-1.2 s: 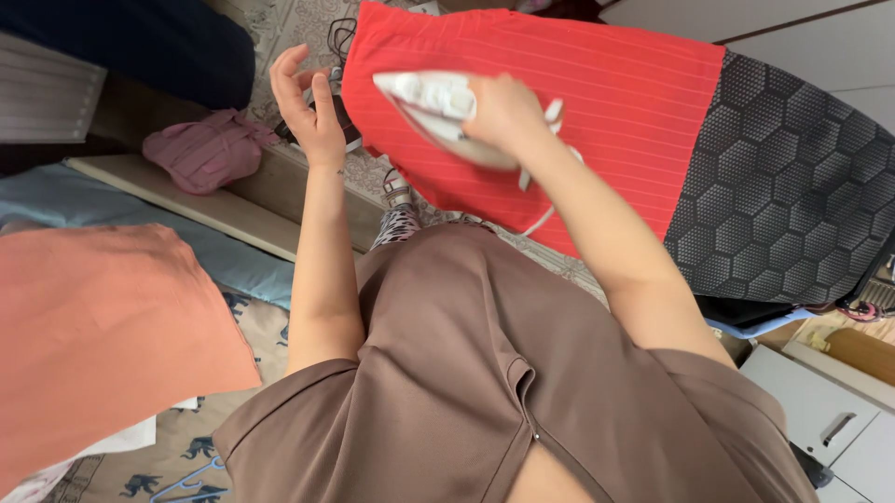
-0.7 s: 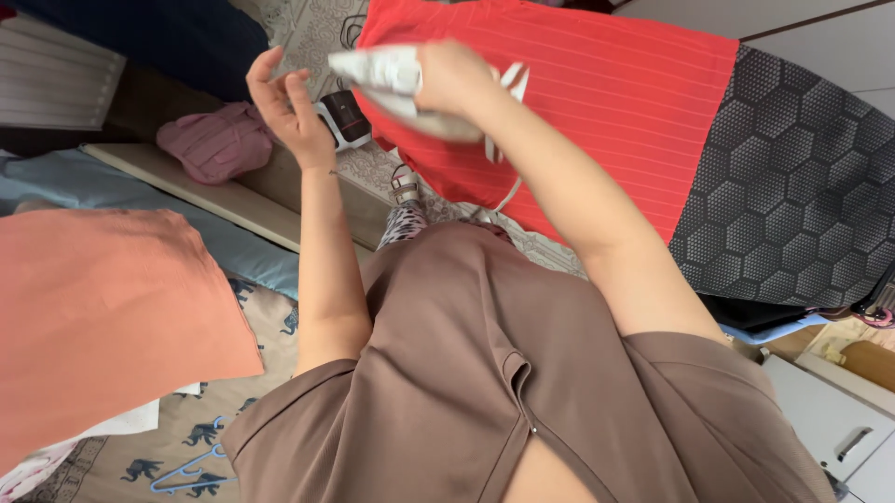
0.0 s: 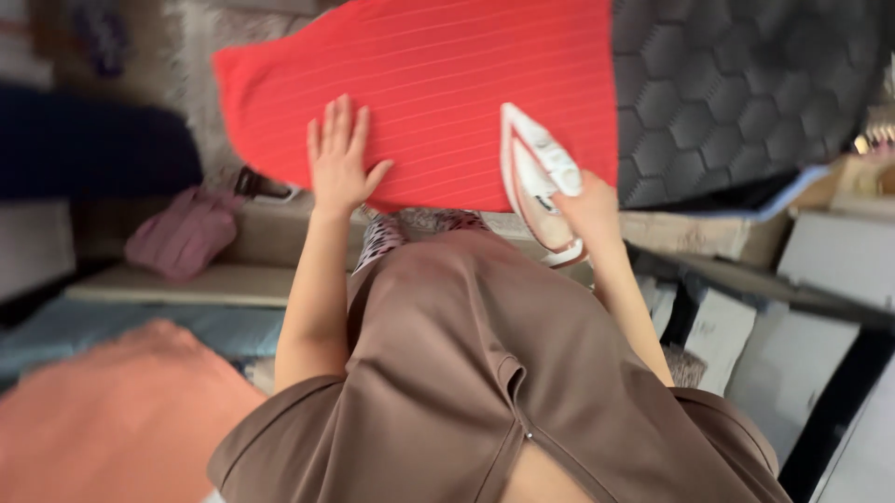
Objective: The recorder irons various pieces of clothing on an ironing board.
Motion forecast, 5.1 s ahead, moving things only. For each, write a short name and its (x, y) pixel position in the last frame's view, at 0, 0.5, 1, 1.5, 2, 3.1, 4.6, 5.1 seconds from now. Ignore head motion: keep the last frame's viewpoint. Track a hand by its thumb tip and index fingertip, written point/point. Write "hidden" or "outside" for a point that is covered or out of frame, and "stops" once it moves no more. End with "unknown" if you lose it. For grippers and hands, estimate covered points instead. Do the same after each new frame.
white steam iron: (543, 182) (667, 123) (802, 22) outside outside stops
red pinstriped shirt: (434, 105) (434, 105) (434, 105) (434, 105) (477, 89) (454, 117) (461, 49) (511, 50)
left hand: (392, 161)/(365, 109) (406, 165)/(374, 112) (415, 145)/(384, 101) (404, 139)/(368, 118) (277, 152)/(293, 153) (226, 144)/(242, 137) (603, 124)/(592, 116) (679, 163)/(672, 157)
right hand: (554, 193)/(566, 175) (627, 137)/(642, 126) (790, 39)/(818, 18) (819, 42)/(860, 24) (679, 29)/(685, 28) outside outside outside

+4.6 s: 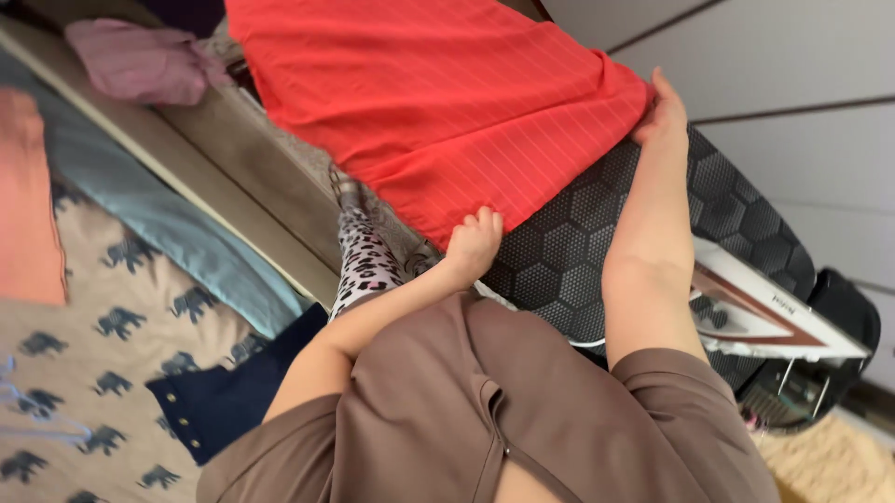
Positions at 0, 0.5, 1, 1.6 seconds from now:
red pinstriped shirt: (441, 105) (474, 139) (471, 152) (390, 92)
left hand: (488, 239)/(484, 228) (516, 308)/(515, 300) (516, 338)/(526, 333) (517, 227)/(530, 177)
right hand: (657, 71)/(641, 74) (681, 86)/(685, 89) (694, 114)/(705, 114) (628, 286)/(648, 303)

